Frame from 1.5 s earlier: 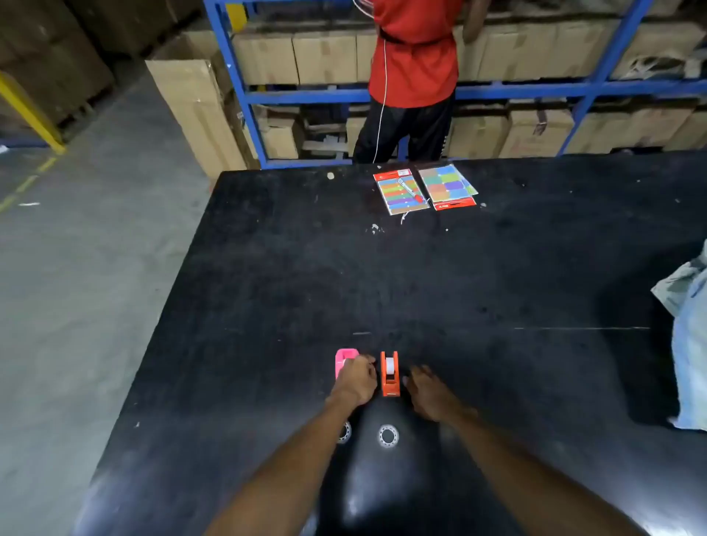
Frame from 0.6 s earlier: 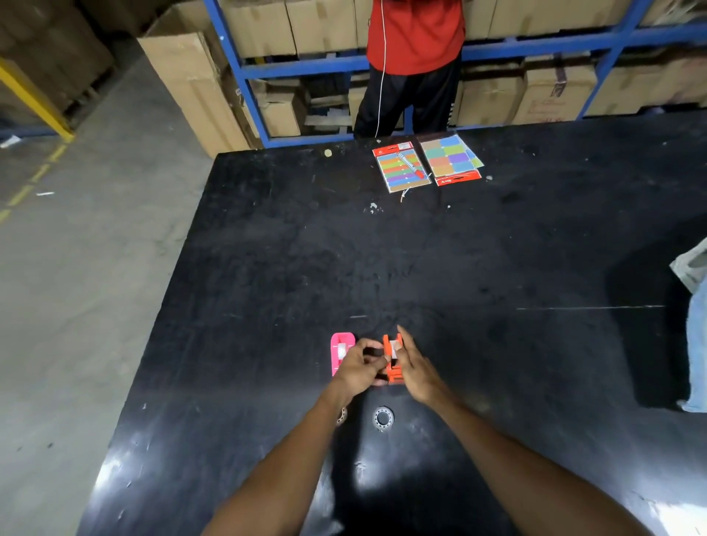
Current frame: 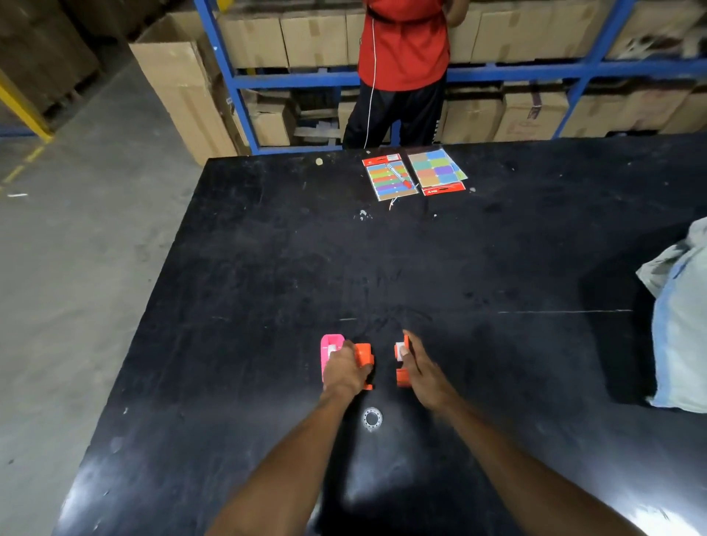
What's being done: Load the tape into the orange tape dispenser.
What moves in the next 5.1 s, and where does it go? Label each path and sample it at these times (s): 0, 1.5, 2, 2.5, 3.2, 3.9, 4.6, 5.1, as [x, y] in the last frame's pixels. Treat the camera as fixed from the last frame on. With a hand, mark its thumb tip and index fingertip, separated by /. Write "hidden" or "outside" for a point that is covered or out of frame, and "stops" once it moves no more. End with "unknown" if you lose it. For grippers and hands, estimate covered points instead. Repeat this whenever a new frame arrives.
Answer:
orange tape dispenser body: [403, 362] [444, 370] [442, 380] [397, 410] [391, 387] [411, 359] [397, 351] [375, 355]
orange tape dispenser side half: [363, 361] [365, 365] [365, 365] [365, 365] [365, 365] [380, 345] [385, 350] [365, 356]
clear tape roll: [372, 418] [372, 418] hidden hidden [385, 372] [406, 349] [393, 336] [373, 338]
empty white tape core: [399, 351] [405, 393] [404, 417] stops
left hand: [372, 366]/[357, 355] [409, 402]/[408, 385] [408, 424]/[401, 394] [387, 418]/[381, 405] [377, 368]/[375, 362] [382, 352]/[378, 342] [386, 345]/[388, 337] [362, 350]/[371, 344]
right hand: [403, 346]/[403, 329] [450, 355]/[449, 339] [449, 365]/[445, 348] [395, 398]/[387, 374] [394, 374]/[385, 355] [413, 344]/[408, 328] [399, 337]/[391, 316] [384, 339]/[374, 316]

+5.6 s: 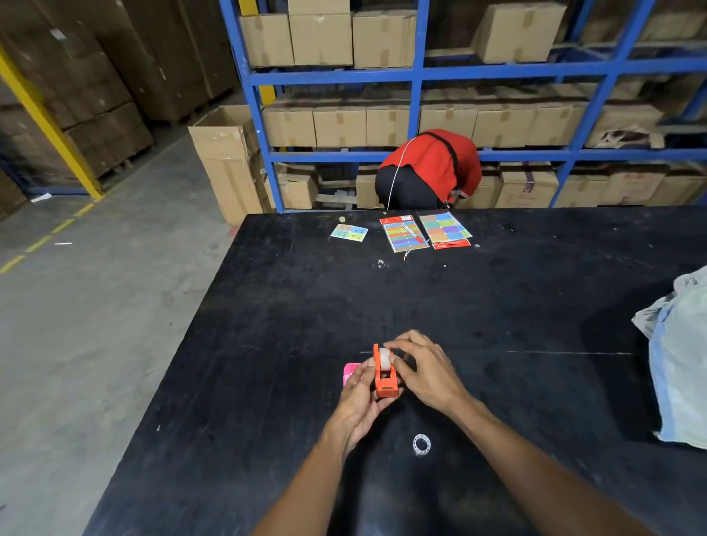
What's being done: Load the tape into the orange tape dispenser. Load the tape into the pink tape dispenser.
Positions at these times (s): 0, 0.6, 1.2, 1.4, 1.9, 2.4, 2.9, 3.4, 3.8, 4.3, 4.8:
orange tape dispenser body: [387, 374] [382, 369] [383, 362] [386, 360] [394, 360] [403, 378] [404, 395] [405, 394] [400, 388] [404, 384] [404, 384]
orange tape dispenser side half: [378, 371] [371, 366] [374, 359] [377, 358] [385, 358] [396, 374] [397, 392] [398, 391] [397, 386] stops
clear tape roll: [386, 358] [377, 355] [379, 346] [382, 345] [391, 344] [402, 361] [402, 379] stops
left hand: [377, 362]/[387, 366] [372, 359]/[381, 358] [374, 351]/[378, 343] [377, 353]/[383, 346] [383, 350]/[386, 342] [394, 365]/[392, 364] [391, 387]/[397, 388] [391, 385]/[397, 383] [343, 374]/[349, 364] [349, 408]/[343, 361] [347, 407]/[343, 364]
right hand: [390, 359]/[383, 347] [382, 348]/[383, 356] [392, 388]/[393, 390] [392, 392]/[393, 393] [424, 363]/[416, 364] [411, 380]/[406, 367] [409, 394]/[402, 377] [413, 394]/[408, 380] [399, 372]/[396, 371] [354, 387]/[349, 365] [360, 376]/[355, 374]

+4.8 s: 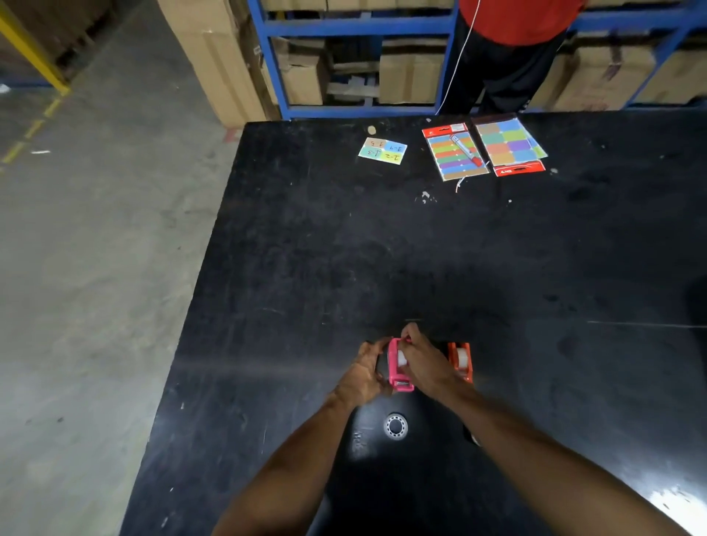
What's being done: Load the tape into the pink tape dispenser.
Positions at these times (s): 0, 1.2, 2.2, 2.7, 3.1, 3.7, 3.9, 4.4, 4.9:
clear tape roll: [395, 425] [395, 425] [395, 425] [395, 425] [389, 421] [407, 414] [406, 415] [402, 406] [407, 388]
empty white tape core: [402, 358] [417, 387] [423, 428] stops
small clear plastic spindle: hidden [410, 394] [384, 405] [370, 402] [364, 408] [396, 417] [397, 420] [398, 415] [402, 391]
left hand: [397, 395]/[389, 340] [412, 404]/[414, 399] [384, 407]/[389, 402] [372, 405]/[374, 397] [367, 412]/[368, 404] [398, 419]/[400, 408] [401, 422]/[402, 412] [399, 417]/[398, 412] [400, 391]/[402, 391]
right hand: [411, 357]/[404, 353] [423, 402]/[422, 397] [424, 441]/[421, 405] [395, 449]/[402, 402] [395, 446]/[391, 420] [404, 440]/[401, 423] [403, 442]/[402, 411] [406, 412]/[400, 402] [404, 411]/[404, 389]

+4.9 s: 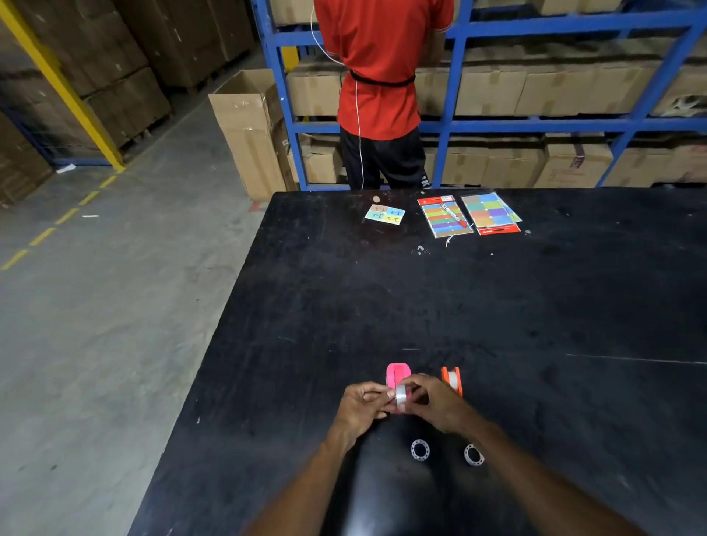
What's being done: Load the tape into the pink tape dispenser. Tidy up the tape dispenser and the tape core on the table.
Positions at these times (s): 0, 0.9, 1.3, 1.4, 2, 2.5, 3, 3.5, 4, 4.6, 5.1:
clear tape roll: [401, 397] [404, 377] [401, 376] [401, 376] [400, 376] [400, 375] [401, 377] stops
empty white tape core: [474, 454] [474, 454] [474, 454] [474, 454] [474, 454] [474, 454] [474, 454] [474, 454] [474, 454] [471, 455] [422, 425]
empty white tape core: [420, 450] [420, 450] [420, 450] [420, 450] [420, 450] [420, 450] [420, 450] [420, 450] [420, 450] [422, 452] [373, 419]
left hand: [394, 396]/[395, 396] [388, 390]/[391, 367] [385, 374]/[402, 376] [384, 370]/[404, 375] [387, 369]/[397, 370] [389, 387]/[391, 365] [381, 376]/[395, 369] [382, 377]/[394, 372] [382, 389]/[381, 351] [425, 468]/[430, 443] [381, 425]/[379, 410]
right hand: [397, 412]/[398, 394] [404, 387]/[401, 370] [402, 381]/[402, 376] [402, 380]/[403, 378] [402, 384]/[402, 374] [405, 374]/[410, 381] [404, 406]/[408, 411] [406, 418]/[408, 416] [419, 439]/[418, 430] [472, 479]/[468, 447] [427, 436]/[426, 422]

